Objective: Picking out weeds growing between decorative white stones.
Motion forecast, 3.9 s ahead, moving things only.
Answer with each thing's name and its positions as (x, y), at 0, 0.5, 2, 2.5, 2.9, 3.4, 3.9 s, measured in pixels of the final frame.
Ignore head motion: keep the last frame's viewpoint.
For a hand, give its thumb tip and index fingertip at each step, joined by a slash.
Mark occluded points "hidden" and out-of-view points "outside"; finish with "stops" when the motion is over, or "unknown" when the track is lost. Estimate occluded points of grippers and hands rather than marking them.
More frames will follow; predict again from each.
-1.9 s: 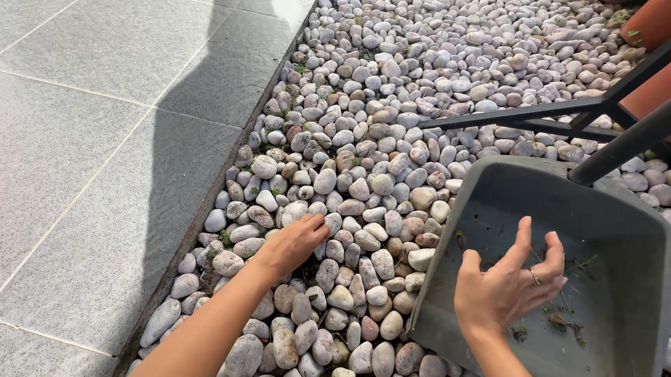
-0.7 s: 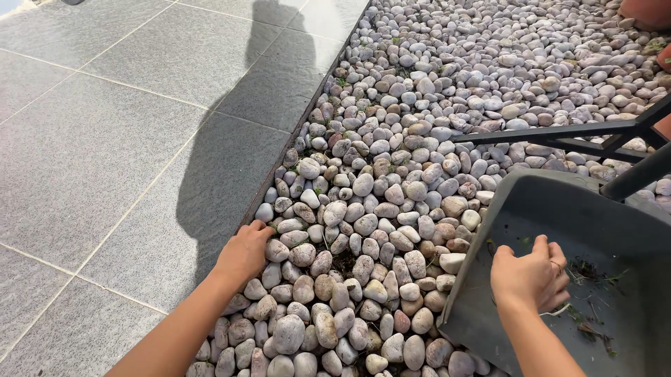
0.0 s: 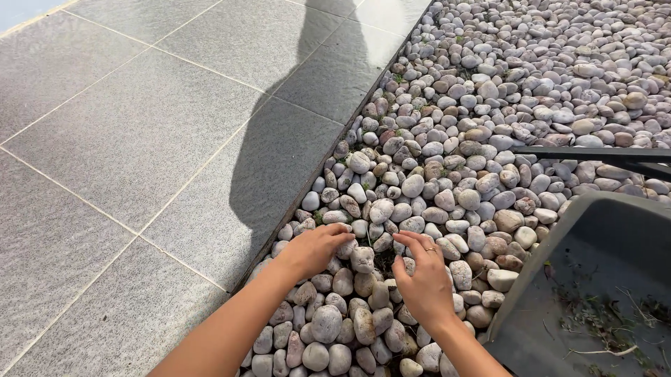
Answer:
small bunch of pulled weeds: hidden hidden hidden (317, 224) (360, 219) (377, 227) (360, 220)
left hand: (334, 249)/(352, 237) (358, 256)/(362, 238) (294, 239)/(294, 218) (295, 228)/(296, 221) (321, 243)/(318, 228) (325, 236)/(329, 231) (343, 211)/(344, 211)
right hand: (398, 259)/(397, 238) (396, 257)/(393, 239) (290, 251)/(292, 245) (306, 228)/(311, 226) (351, 219)/(352, 223) (364, 225)/(357, 224) (349, 218)/(349, 214)

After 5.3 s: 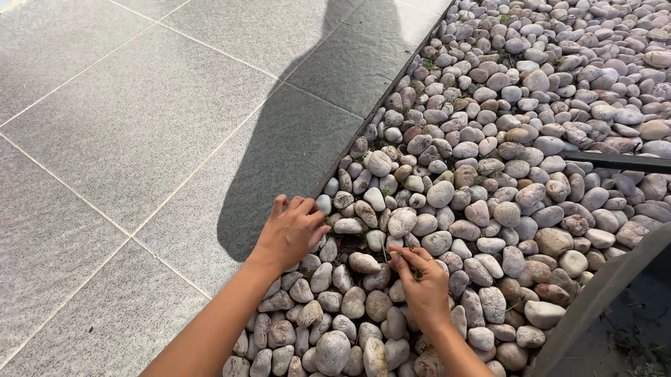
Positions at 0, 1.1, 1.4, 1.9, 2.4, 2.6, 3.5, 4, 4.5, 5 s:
small bunch of pulled weeds: (413, 269) (417, 280) (419, 282) (414, 280) (406, 280) (414, 283) outside hidden hidden hidden
left hand: (325, 232)/(317, 225) (306, 274)/(307, 270) (300, 263)/(305, 262) (318, 247)/(313, 241) (376, 262)/(371, 257) (353, 272)/(352, 264) (449, 340)/(448, 334) (450, 343)/(456, 341) (541, 343)/(530, 334) (438, 312)/(433, 301)
right hand: (394, 257)/(390, 246) (393, 272)/(392, 256) (394, 273)/(391, 258) (389, 273)/(383, 259) (381, 270)/(375, 256) (398, 276)/(390, 266) (669, 361)/outside (624, 344)/(638, 341) (550, 357)/(541, 328) (621, 371)/(666, 343)

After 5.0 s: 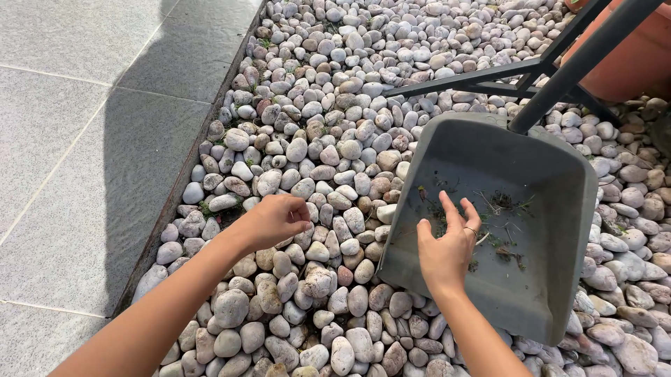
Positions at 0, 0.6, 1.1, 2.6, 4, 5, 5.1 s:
round brown-veined white pebble: (321, 281) (321, 281) (320, 280) (304, 248) stops
brownish-gray pebble: hidden hidden hidden outside (379, 374) (367, 362) (366, 360)
left hand: (311, 226)/(308, 221) (298, 272)/(298, 245) (293, 334)/(295, 312) outside outside/(400, 358) outside/(386, 351) outside/(384, 350)
right hand: (423, 224)/(441, 198) (324, 247)/(321, 234) (317, 294)/(320, 266) (338, 259)/(337, 248) (339, 261)/(338, 249) (334, 264)/(333, 252) (332, 264)/(331, 252)

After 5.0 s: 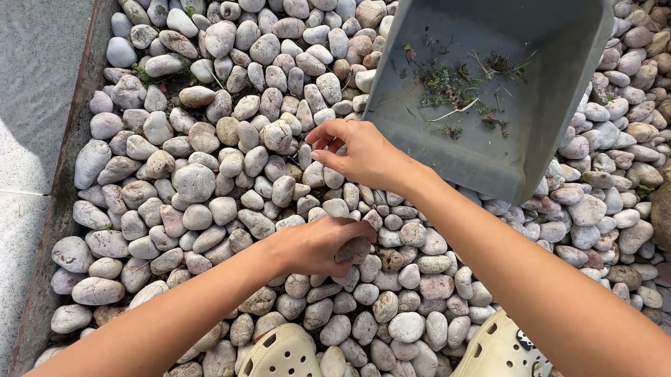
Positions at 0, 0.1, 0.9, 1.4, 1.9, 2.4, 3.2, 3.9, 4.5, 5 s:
brownish-gray pebble: (353, 250) (352, 249) (352, 261) (345, 232) (297, 174) (300, 183) hidden hidden hidden hidden
left hand: (344, 272)/(372, 238) (342, 270)/(371, 237) (353, 279)/(367, 255) (336, 251)/(357, 238) (295, 240)/(301, 212) (278, 209)/(279, 196) (147, 103)/(140, 73) (180, 66)/(178, 30) (179, 66)/(171, 44) (178, 84)/(178, 63)
right hand: (313, 154)/(310, 141) (311, 154)/(308, 141) (306, 155)/(303, 144) (305, 153)/(301, 141) (299, 159)/(295, 149) (291, 173)/(286, 163) (216, 103)/(199, 62) (216, 83)/(203, 35) (219, 82)/(207, 39) (220, 84)/(208, 41)

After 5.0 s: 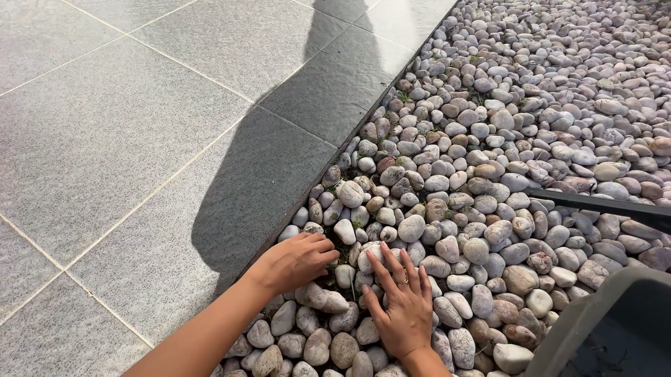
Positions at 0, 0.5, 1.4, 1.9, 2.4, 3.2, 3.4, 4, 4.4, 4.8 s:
small green weed sprig: hidden hidden hidden hidden (433, 270) outside outside outside hidden hidden
left hand: (327, 273)/(334, 255) (307, 277)/(314, 267) (329, 267)/(322, 267) (379, 241)/(374, 237) (439, 272)/(435, 266) outside outside outside outside/(597, 364) (469, 328)/(467, 318)
right hand: (365, 290)/(370, 253) (365, 289)/(371, 252) (371, 287)/(371, 253) (371, 286)/(374, 256) (417, 274)/(406, 271) outside outside outside outside (532, 316)/(512, 301)

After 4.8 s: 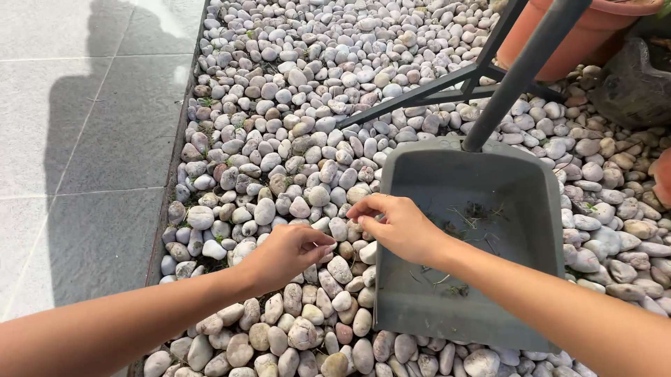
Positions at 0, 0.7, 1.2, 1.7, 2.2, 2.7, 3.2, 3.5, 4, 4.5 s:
smooth light gray pebble: hidden hidden (242, 242) (244, 242) (235, 244) (205, 268) hidden hidden hidden hidden
left hand: (330, 251)/(332, 245) (251, 230)/(254, 223) (253, 251)/(254, 224) (249, 254)/(248, 228) (237, 257)/(239, 230) (205, 280)/(210, 259) (234, 270)/(223, 265) (232, 270)/(226, 251) (232, 273)/(227, 250) (228, 267)/(233, 247)
right hand: (360, 221)/(352, 217) (291, 239)/(286, 230) (272, 260)/(265, 223) (283, 267)/(267, 227) (283, 268)/(267, 228) (257, 260)/(244, 235) (249, 270)/(244, 243) (249, 271)/(243, 239) (248, 268)/(243, 242) (247, 258)/(242, 244)

